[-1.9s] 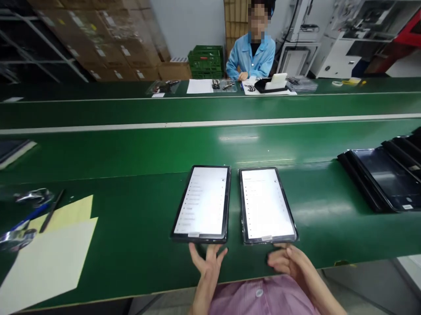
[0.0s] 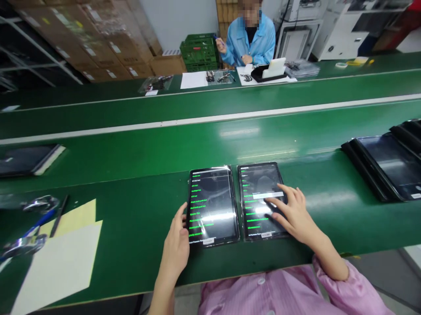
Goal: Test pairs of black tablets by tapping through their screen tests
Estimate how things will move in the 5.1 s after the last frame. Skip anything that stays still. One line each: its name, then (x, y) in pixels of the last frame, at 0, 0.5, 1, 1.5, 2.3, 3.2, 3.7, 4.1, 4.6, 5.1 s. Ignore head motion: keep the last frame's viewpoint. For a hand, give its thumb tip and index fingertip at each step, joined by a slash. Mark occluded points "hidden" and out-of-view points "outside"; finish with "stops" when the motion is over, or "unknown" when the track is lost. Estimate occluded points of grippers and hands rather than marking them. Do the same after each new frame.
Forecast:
left hand: (183, 228)/(185, 204) (198, 222)/(193, 202) (218, 182)/(218, 170) (232, 191)/(236, 174) (219, 169)/(218, 171) (231, 155)/(229, 166) (235, 163)/(234, 173) (233, 166)/(233, 169) (224, 173)/(226, 157) (226, 169)/(227, 158)
right hand: (272, 210)/(266, 200) (282, 184)/(280, 167) (288, 159)/(272, 159) (280, 163)/(265, 167) (287, 160)/(267, 164) (291, 156)/(273, 158) (279, 159)/(275, 169) (294, 154)/(273, 160) (283, 164)/(268, 165) (278, 164)/(278, 154)

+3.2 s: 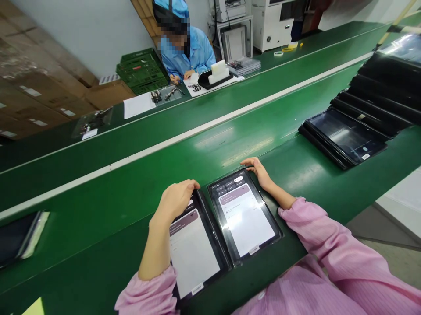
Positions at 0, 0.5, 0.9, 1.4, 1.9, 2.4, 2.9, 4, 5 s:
left hand: (192, 180)/(199, 189) (202, 186)/(207, 194) (201, 189)/(206, 190) (195, 201)/(195, 179) (197, 193)/(197, 180) (205, 226)/(201, 188) (208, 226)/(203, 189) (204, 200)/(210, 201) (157, 198)/(187, 201)
right hand: (254, 158)/(242, 164) (245, 164)/(247, 174) (256, 156)/(240, 167) (248, 170)/(238, 173) (247, 169)/(246, 157) (252, 196)/(252, 173) (256, 188)/(254, 180) (257, 189)/(251, 178) (242, 166)/(234, 164)

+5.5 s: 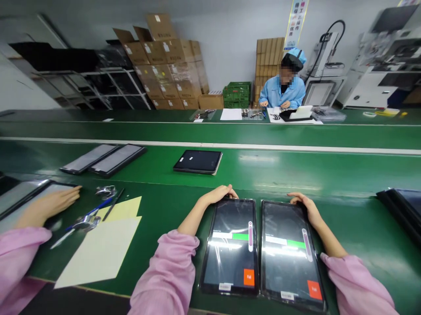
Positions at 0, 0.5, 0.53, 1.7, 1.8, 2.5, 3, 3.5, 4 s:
left hand: (233, 184)/(237, 200) (215, 192)/(227, 193) (214, 196)/(225, 192) (206, 265)/(201, 240) (207, 265)/(202, 240) (208, 266)/(204, 241) (210, 251)/(204, 226) (257, 212)/(258, 200) (257, 218)/(250, 214)
right hand: (301, 195)/(288, 195) (314, 212)/(304, 203) (316, 215)/(307, 206) (316, 262)/(307, 254) (306, 273)/(296, 267) (282, 290)/(276, 280) (309, 224)/(304, 215) (302, 219)/(299, 212) (302, 217)/(308, 208)

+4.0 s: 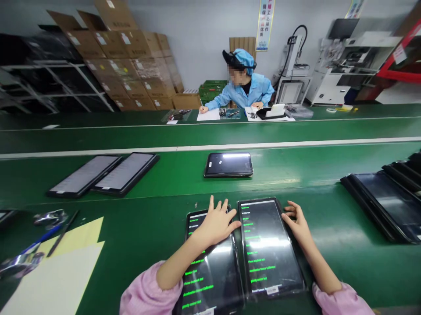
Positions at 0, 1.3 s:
left hand: (239, 220)/(233, 217) (259, 244)/(241, 225)
right hand: (282, 212)/(287, 203) (286, 237)/(280, 243)

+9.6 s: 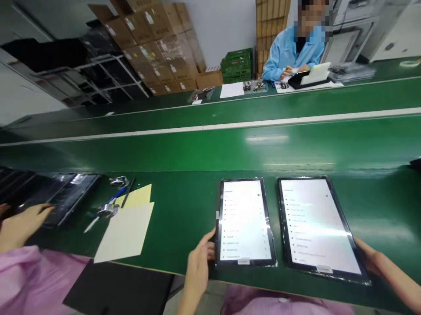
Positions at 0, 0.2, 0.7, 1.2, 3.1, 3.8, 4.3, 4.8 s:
left hand: (204, 242)/(214, 228) (214, 248)/(210, 223) (233, 269)/(218, 232) (228, 261)/(221, 226) (273, 194)/(275, 181) (276, 205)/(274, 188) (253, 190)/(255, 196) (254, 181)/(255, 175)

